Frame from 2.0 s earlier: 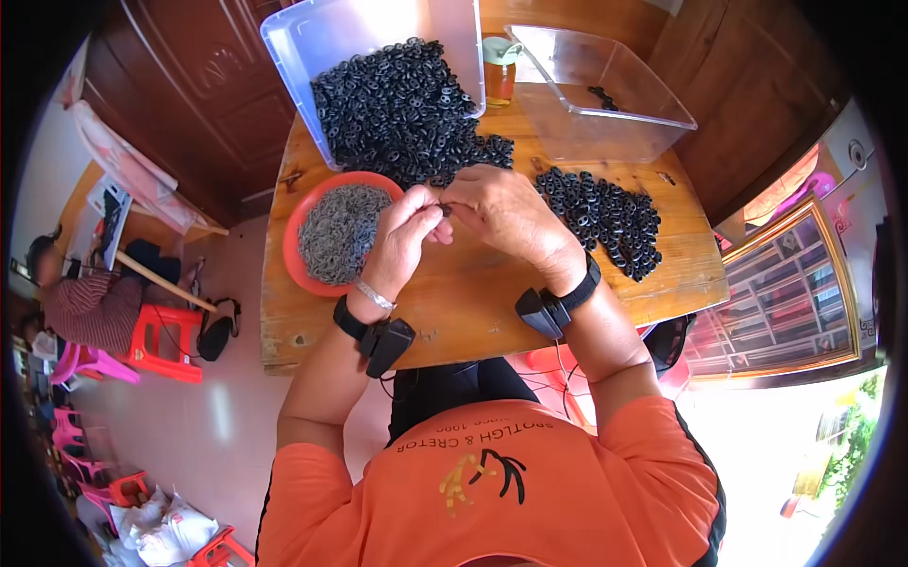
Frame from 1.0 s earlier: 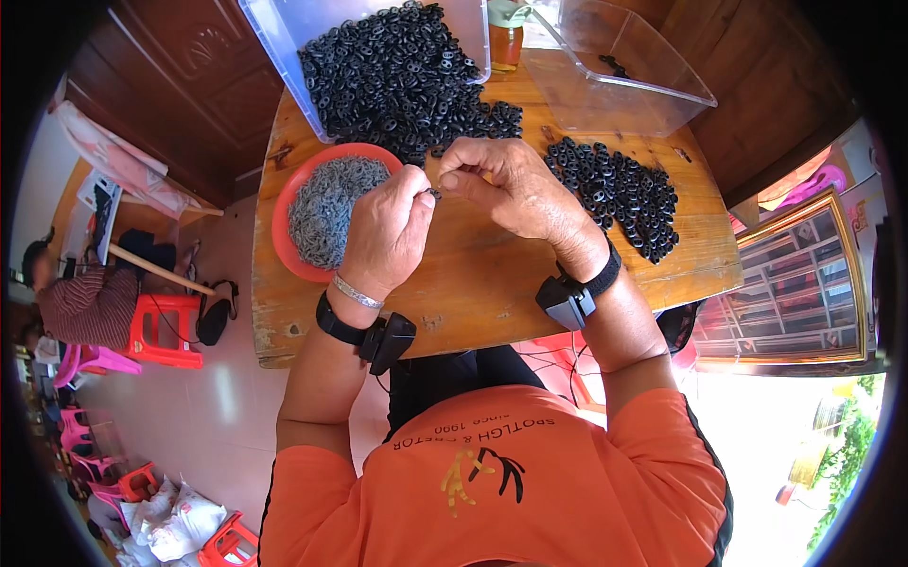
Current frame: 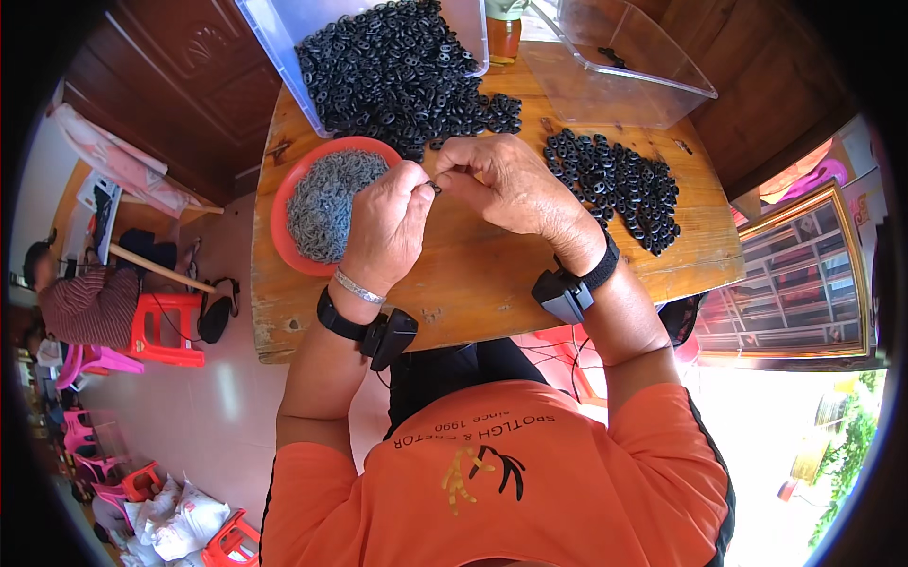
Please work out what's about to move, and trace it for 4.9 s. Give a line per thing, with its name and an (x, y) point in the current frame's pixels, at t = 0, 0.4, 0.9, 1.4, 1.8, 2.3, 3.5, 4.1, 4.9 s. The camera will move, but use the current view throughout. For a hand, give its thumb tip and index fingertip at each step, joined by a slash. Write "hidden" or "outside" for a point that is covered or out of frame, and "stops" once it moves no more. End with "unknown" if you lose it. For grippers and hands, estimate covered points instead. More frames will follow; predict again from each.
small black plastic ring: (433, 187) (423, 185) (410, 173) (421, 179) (424, 181) (415, 175) (414, 172) (419, 176) (426, 180)
small black plastic ring: hidden (534, 165) (534, 165) (519, 161) (434, 187) (428, 167) (424, 171) (428, 177) (433, 181)
left hand: (429, 188)/(422, 193) (423, 184)/(420, 192) (403, 175)/(408, 184) (413, 182)/(417, 188) (417, 184)/(426, 192) (405, 175)/(416, 180) (415, 179)/(412, 189) (416, 180)/(420, 193) (415, 169)/(423, 196)
right hand: (451, 180)/(448, 177) (441, 181)/(440, 177) (540, 146)/(542, 139) (527, 163)/(528, 154) (443, 194)/(430, 181) (438, 171)/(426, 161) (432, 180)/(427, 166) (429, 197)/(426, 169) (428, 200)/(422, 171)

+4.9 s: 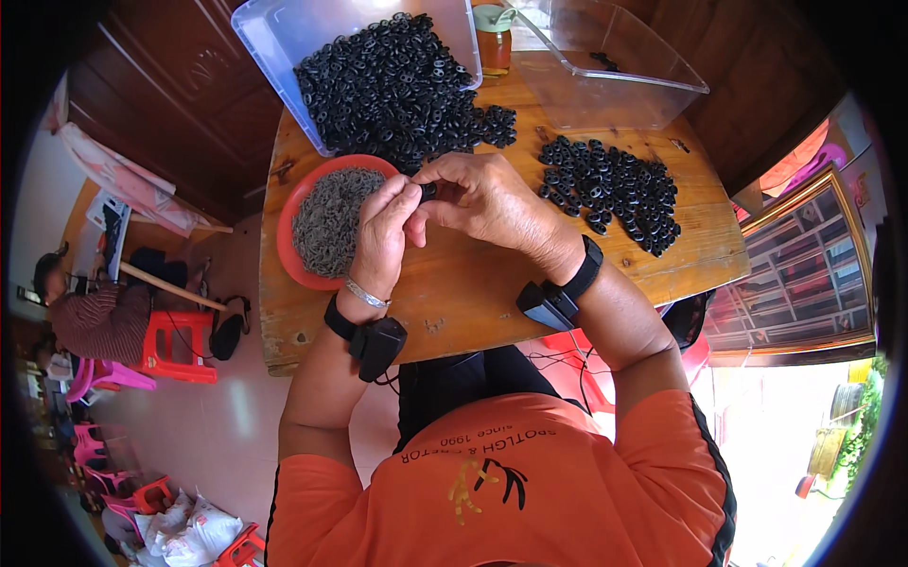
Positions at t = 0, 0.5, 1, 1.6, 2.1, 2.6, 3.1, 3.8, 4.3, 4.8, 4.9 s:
small black plastic ring: hidden hidden hidden hidden hidden hidden hidden hidden hidden (525, 152) (483, 148)
left hand: (414, 181)/(423, 207) (411, 186)/(423, 206) (411, 187)/(426, 208) (459, 227)/(468, 232) outside outside outside (430, 231)/(446, 219) (479, 203)/(485, 200) (470, 197)/(472, 189) (460, 190)/(458, 179)
right hand: (427, 211)/(420, 183) (428, 210)/(423, 188) (428, 210)/(424, 190) (590, 28)/outside (587, 107)/(591, 106) (589, 124)/(589, 118) (548, 163)/(547, 156) (545, 146)/(545, 147) (542, 153)/(547, 156) (535, 152)/(534, 148) (493, 149)/(491, 147)

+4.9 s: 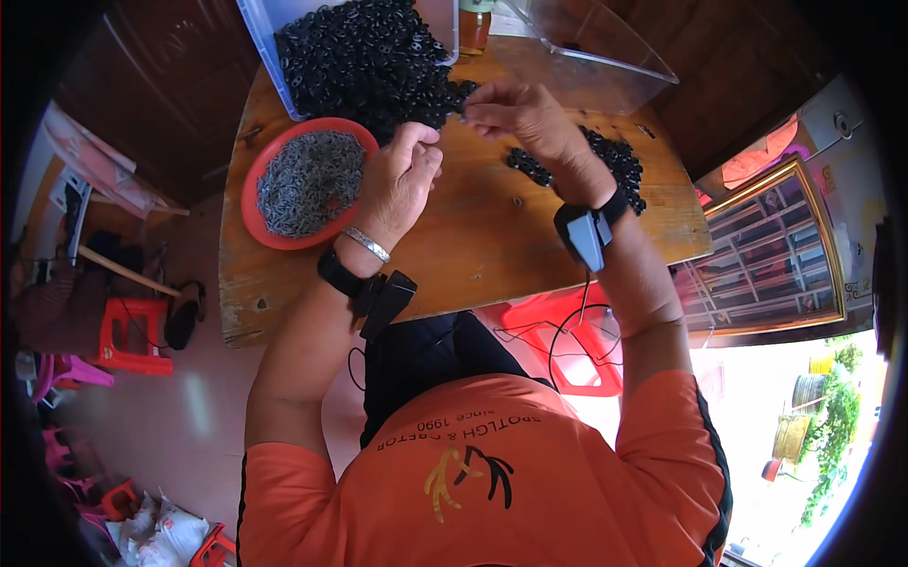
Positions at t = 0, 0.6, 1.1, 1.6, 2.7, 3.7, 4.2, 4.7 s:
red bowl of small metal springs: (309, 183) (309, 183) (307, 184) (332, 178) (349, 176) stops
small black plastic ring: (463, 116) (403, 126) (319, 101) (357, 110) (388, 122) (400, 132) stops
left hand: (438, 154)/(437, 144) (406, 129)/(408, 137) (316, 102)/(326, 103) (357, 111)/(363, 115) (384, 120)/(392, 129) (400, 136)/(396, 138) stops
right hand: (473, 117)/(471, 116) (416, 128)/(413, 130) (376, 179)/(377, 175) (400, 184)/(404, 180) (410, 101)/(399, 109) (412, 118)/(412, 119) (416, 122)/(417, 119) (418, 122)/(420, 118)

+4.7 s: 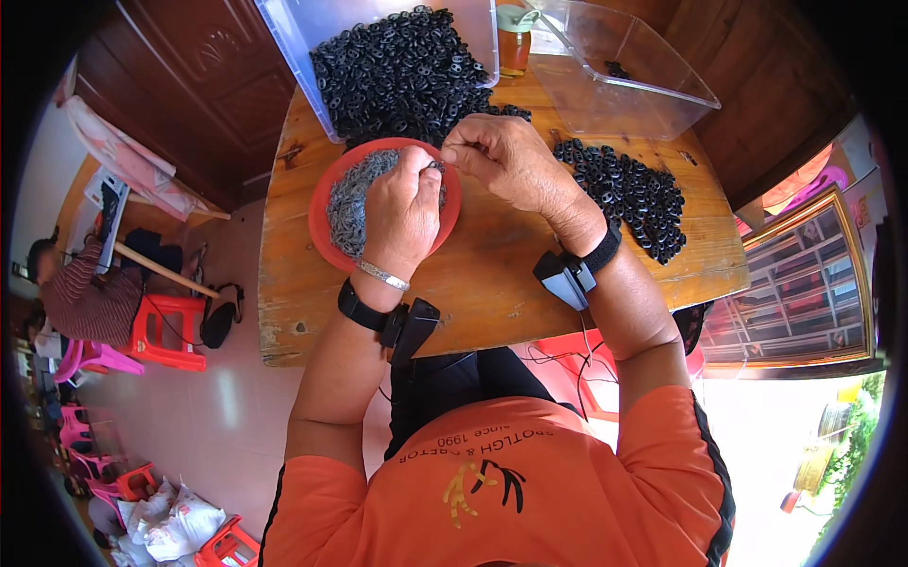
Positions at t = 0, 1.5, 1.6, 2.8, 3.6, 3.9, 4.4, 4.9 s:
small black plastic ring: hidden (551, 157) (550, 157) (448, 161) (449, 150) (442, 160) stops
left hand: (435, 172)/(430, 171) (439, 173)/(439, 180) (440, 173)/(440, 180) (420, 162)/(431, 170) (441, 172)/(443, 179) (438, 171)/(440, 180) (432, 171)/(437, 180) (439, 169)/(439, 185)
right hand: (453, 154)/(455, 150) (559, 157)/(559, 151) (560, 157)/(560, 152) (461, 154)/(457, 154) (460, 151)/(456, 145) (455, 162)/(452, 153) (446, 184)/(445, 160) (448, 186)/(440, 160)

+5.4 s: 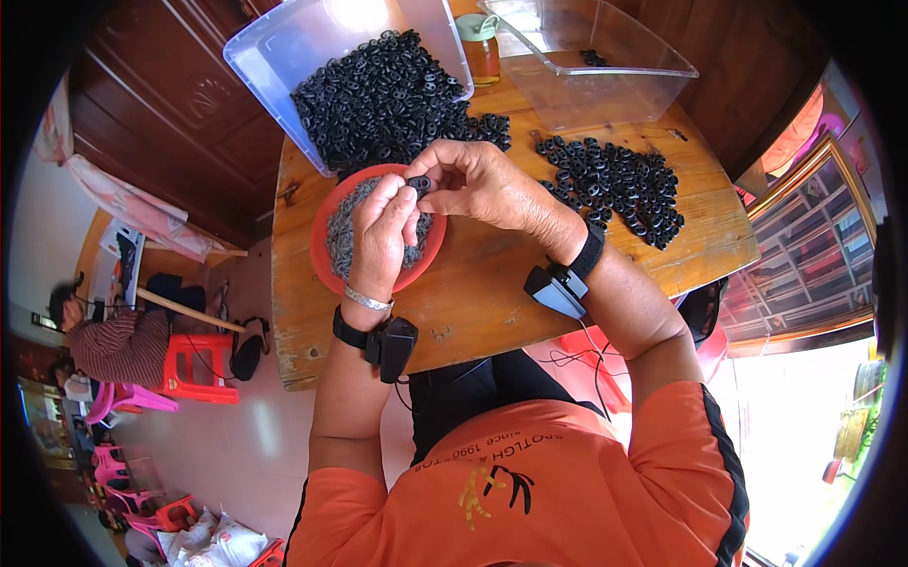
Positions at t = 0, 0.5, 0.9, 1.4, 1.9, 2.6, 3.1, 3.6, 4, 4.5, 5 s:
right hand: (425, 208)/(414, 185) (427, 203)/(413, 179) (428, 204)/(413, 180) (428, 205)/(413, 179) (429, 207)/(416, 177) (428, 203)/(414, 175) (426, 209)/(413, 178) (424, 205)/(413, 178) (423, 205)/(414, 183) (423, 197)/(421, 188) (574, 43)/(574, 28)

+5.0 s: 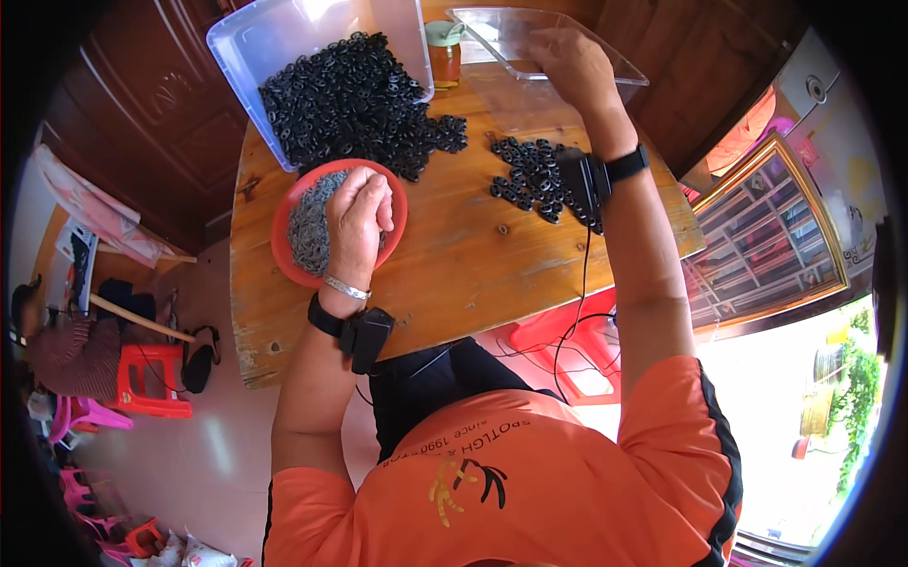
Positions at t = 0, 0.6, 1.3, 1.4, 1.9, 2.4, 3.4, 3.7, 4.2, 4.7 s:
black plastic oval piece: (497, 191) (486, 185) (376, 178) (376, 174) (381, 172) (381, 173) (377, 172) (448, 200) stops
left hand: (376, 175)/(383, 202) (392, 180)/(398, 200) (364, 175)/(384, 197) (367, 175)/(384, 195) (379, 183)/(376, 187) (378, 184)/(371, 180) (377, 176)/(381, 183) stops
right hand: (531, 50)/(532, 37) (492, 183)/(489, 175) (389, 181)/(380, 171) (391, 176)/(379, 167) (391, 175)/(379, 170) (390, 183)/(380, 171) (387, 179)/(383, 173) (452, 194)/(455, 189) (444, 145)/(446, 140) (445, 145)/(446, 141)

